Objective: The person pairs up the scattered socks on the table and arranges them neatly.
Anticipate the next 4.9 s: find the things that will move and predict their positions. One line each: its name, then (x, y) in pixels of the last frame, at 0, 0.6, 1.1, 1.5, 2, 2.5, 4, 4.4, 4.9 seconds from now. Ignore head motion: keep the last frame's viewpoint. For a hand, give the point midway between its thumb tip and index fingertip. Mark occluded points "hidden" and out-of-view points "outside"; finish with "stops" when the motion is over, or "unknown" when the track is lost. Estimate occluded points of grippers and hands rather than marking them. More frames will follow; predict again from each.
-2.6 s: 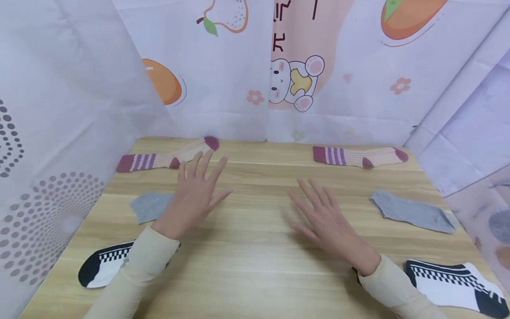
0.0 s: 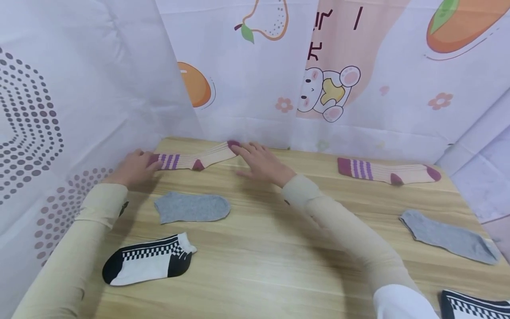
beige sock with purple stripes: (194, 160) (194, 160) (191, 160) (195, 162) (197, 163) (202, 162) (248, 164) (264, 172) (288, 184)
left hand: (151, 159) (154, 161) (153, 162) (153, 166) (151, 166) (153, 167) (185, 168) (200, 172) (221, 178)
right hand: (231, 160) (224, 145) (222, 145) (232, 153) (236, 150) (240, 147) (299, 150) (318, 161) (345, 177)

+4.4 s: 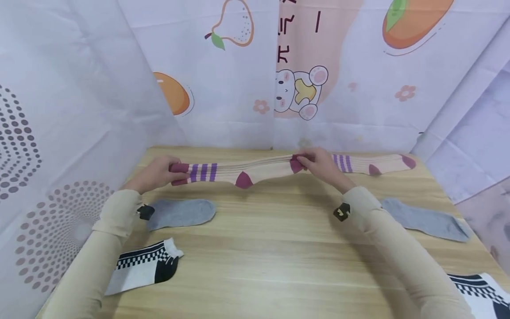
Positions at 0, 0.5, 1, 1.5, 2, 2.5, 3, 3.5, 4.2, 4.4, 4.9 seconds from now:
beige sock with purple stripes: (240, 172) (262, 182) (282, 191) (291, 202) (299, 213) (302, 228) (305, 236) stops
left hand: (181, 177) (201, 181) (220, 189) (229, 197) (240, 208) (246, 220) (248, 232) (248, 236) (232, 218) (239, 210) (258, 201)
right hand: (295, 159) (321, 172) (342, 182) (353, 192) (355, 202) (356, 220) (354, 225) (352, 226) (353, 213) (350, 208) (361, 197)

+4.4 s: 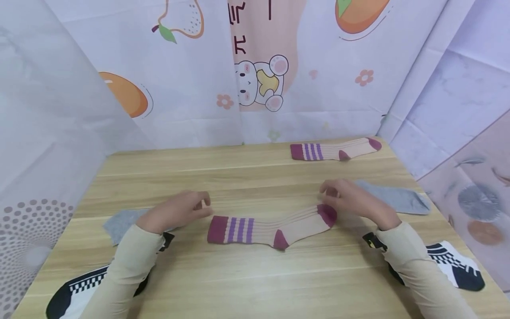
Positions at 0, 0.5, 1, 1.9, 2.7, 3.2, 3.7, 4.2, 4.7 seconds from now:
left hand: (207, 212) (227, 200) (249, 192) (283, 168) (302, 156) (307, 152) (304, 151) (303, 150) (299, 152)
right hand: (320, 197) (329, 186) (345, 180) (368, 151) (361, 141) (366, 139) (368, 146) stops

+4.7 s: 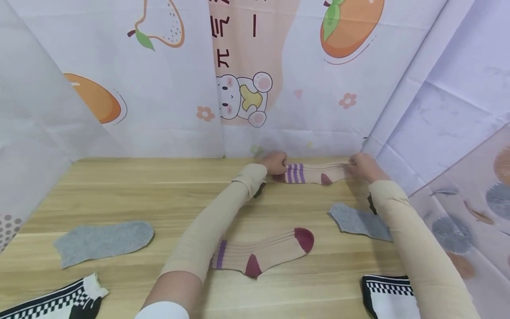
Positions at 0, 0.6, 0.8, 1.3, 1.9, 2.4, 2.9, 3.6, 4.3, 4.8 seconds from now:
beige sock with purple stripes: (321, 173) (321, 169) (320, 168) (320, 169) (306, 171) (295, 175) (290, 180) (285, 190) (274, 206) (266, 215)
left hand: (282, 168) (281, 166) (280, 164) (274, 165) (256, 169) (242, 173) (233, 178) (224, 187) (209, 205) (194, 218)
right hand: (350, 166) (357, 164) (358, 163) (362, 166) (351, 167) (343, 168) (340, 173) (335, 184) (324, 195) (320, 203)

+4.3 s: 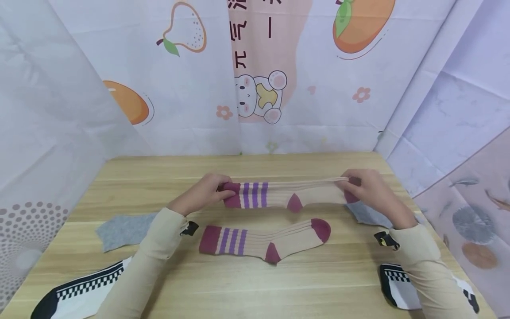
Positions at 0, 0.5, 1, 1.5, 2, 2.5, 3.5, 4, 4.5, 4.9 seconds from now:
beige sock with purple stripes: (292, 195) (284, 203) (271, 222) (268, 235) (267, 239) (267, 241) (265, 237) (264, 237) (263, 226) (262, 212)
left hand: (230, 196) (217, 208) (201, 223) (199, 234) (204, 239) (208, 241) (247, 260) (247, 259) (245, 245) (244, 230)
right hand: (339, 187) (335, 193) (326, 214) (321, 223) (317, 225) (314, 228) (280, 249) (279, 248) (276, 237) (275, 222)

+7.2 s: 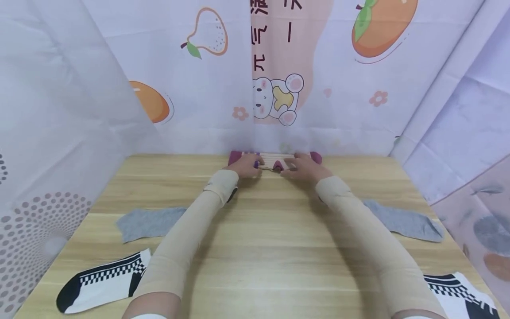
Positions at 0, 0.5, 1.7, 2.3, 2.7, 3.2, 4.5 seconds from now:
gray ankle sock: (152, 222) (152, 222) (152, 222) (152, 222) (152, 222) (155, 224) (188, 204)
left hand: (260, 169) (264, 177) (206, 198) (145, 193) (122, 210) (124, 218) (146, 198)
right hand: (281, 167) (279, 173) (212, 199) (169, 204) (162, 209) (177, 223) (221, 198)

